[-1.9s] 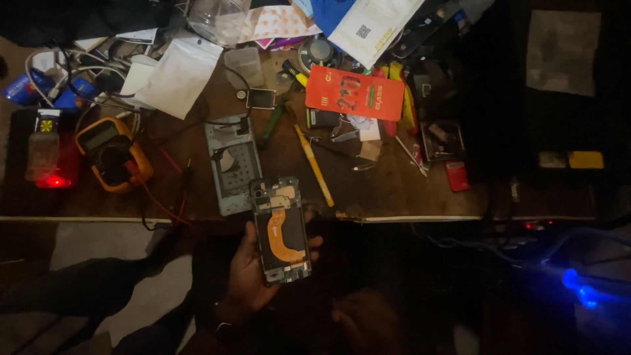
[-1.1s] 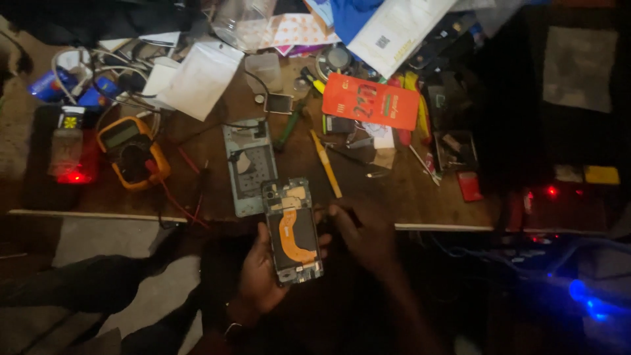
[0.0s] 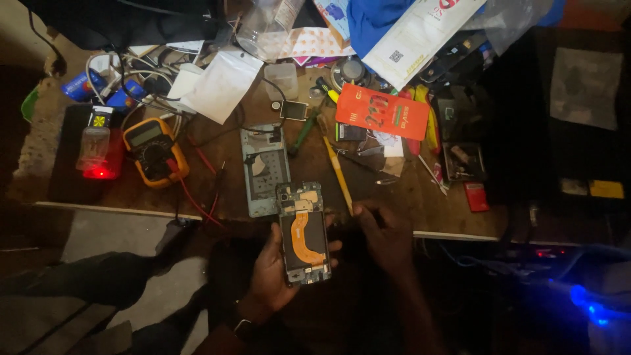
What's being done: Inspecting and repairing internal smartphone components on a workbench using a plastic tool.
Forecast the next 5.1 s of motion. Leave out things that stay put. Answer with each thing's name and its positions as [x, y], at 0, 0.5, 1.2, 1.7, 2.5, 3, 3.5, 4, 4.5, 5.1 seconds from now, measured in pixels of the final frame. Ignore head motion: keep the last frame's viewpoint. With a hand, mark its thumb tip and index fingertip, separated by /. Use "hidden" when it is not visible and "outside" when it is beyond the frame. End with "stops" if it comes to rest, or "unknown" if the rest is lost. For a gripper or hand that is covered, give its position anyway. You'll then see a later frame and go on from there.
opened smartphone: [303, 234] [302, 234] [303, 234] [303, 233] [290, 244] [297, 250] [291, 246] [298, 249] [316, 257] [315, 263]
orange flex cable: [299, 242] [297, 241] [297, 241] [298, 240] [284, 253] [292, 259] [286, 255] [293, 259] [310, 267] [309, 282]
left hand: [274, 224]/[316, 211] [274, 224]/[316, 212] [274, 224]/[318, 211] [274, 221]/[321, 213] [256, 225]/[309, 219] [256, 229]/[313, 216] [252, 226]/[310, 215] [259, 229]/[318, 219] [286, 238]/[327, 230] [281, 243]/[333, 243]
right hand: [360, 209]/[356, 209] [359, 208]/[356, 207] [357, 206]/[353, 210] [355, 202]/[349, 214] [359, 193]/[354, 204] [358, 194]/[352, 207] [361, 207]/[359, 212] [363, 213]/[359, 212] [325, 265]/[326, 236] [330, 266]/[328, 259]

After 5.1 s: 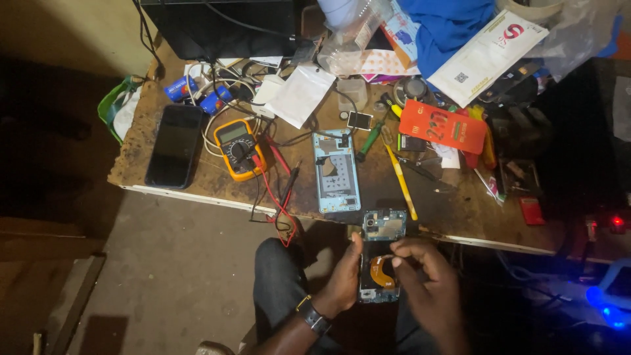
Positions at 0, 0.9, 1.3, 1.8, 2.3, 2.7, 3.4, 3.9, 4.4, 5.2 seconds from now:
opened smartphone: [382, 256] [382, 258] [374, 256] [373, 254] [369, 254] [360, 245] stops
orange flex cable: [377, 273] [378, 274] [371, 272] [371, 265] [367, 263] [357, 252] stops
left hand: [353, 235]/[396, 240] [363, 238]/[392, 243] [364, 247]/[392, 250] [349, 235]/[396, 243] [344, 233]/[394, 253] [336, 225]/[384, 240] [332, 223]/[379, 236] [336, 224]/[381, 237] [334, 223]/[381, 238] [324, 222]/[387, 233]
right hand: [397, 260]/[395, 254] [404, 271]/[395, 260] [401, 280]/[393, 269] [393, 293]/[386, 290] [382, 297]/[376, 290] [373, 293]/[369, 280] [364, 281]/[367, 276] [365, 281]/[372, 285] [371, 278]/[369, 276] [368, 277]/[372, 266]

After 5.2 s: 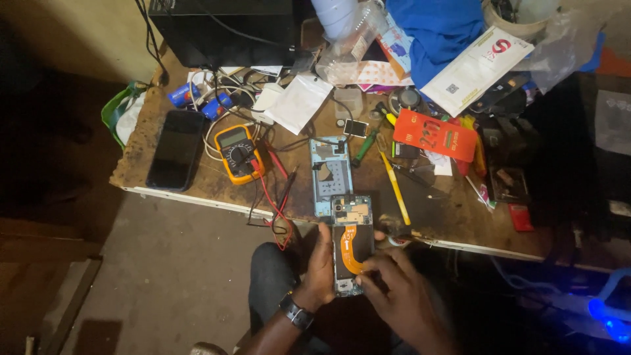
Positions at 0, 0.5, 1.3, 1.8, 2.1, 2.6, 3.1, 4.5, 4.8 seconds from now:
opened smartphone: [353, 246] [353, 245] [338, 243] [337, 242] [349, 247] [356, 242] [357, 243] [343, 231] [345, 232]
orange flex cable: [347, 252] [349, 253] [373, 200] [333, 179] stops
yellow plastic brush: [391, 180] [391, 180] [391, 180] [391, 180] [391, 175] [404, 285] [385, 321] [383, 293] [387, 292]
left hand: [319, 225]/[381, 236] [318, 225]/[381, 237] [309, 241]/[348, 223] [310, 234]/[355, 222] [324, 234]/[368, 227] [323, 227]/[378, 224] [328, 232]/[378, 232] [314, 223]/[358, 211] [315, 224]/[359, 211]
right hand: [361, 280]/[366, 269] [358, 286]/[366, 270] [383, 220]/[376, 222] [389, 193]/[387, 181] [404, 191]/[402, 178] [414, 310]/[412, 290] [398, 339]/[394, 322] [399, 314]/[392, 297] [396, 315]/[394, 302]

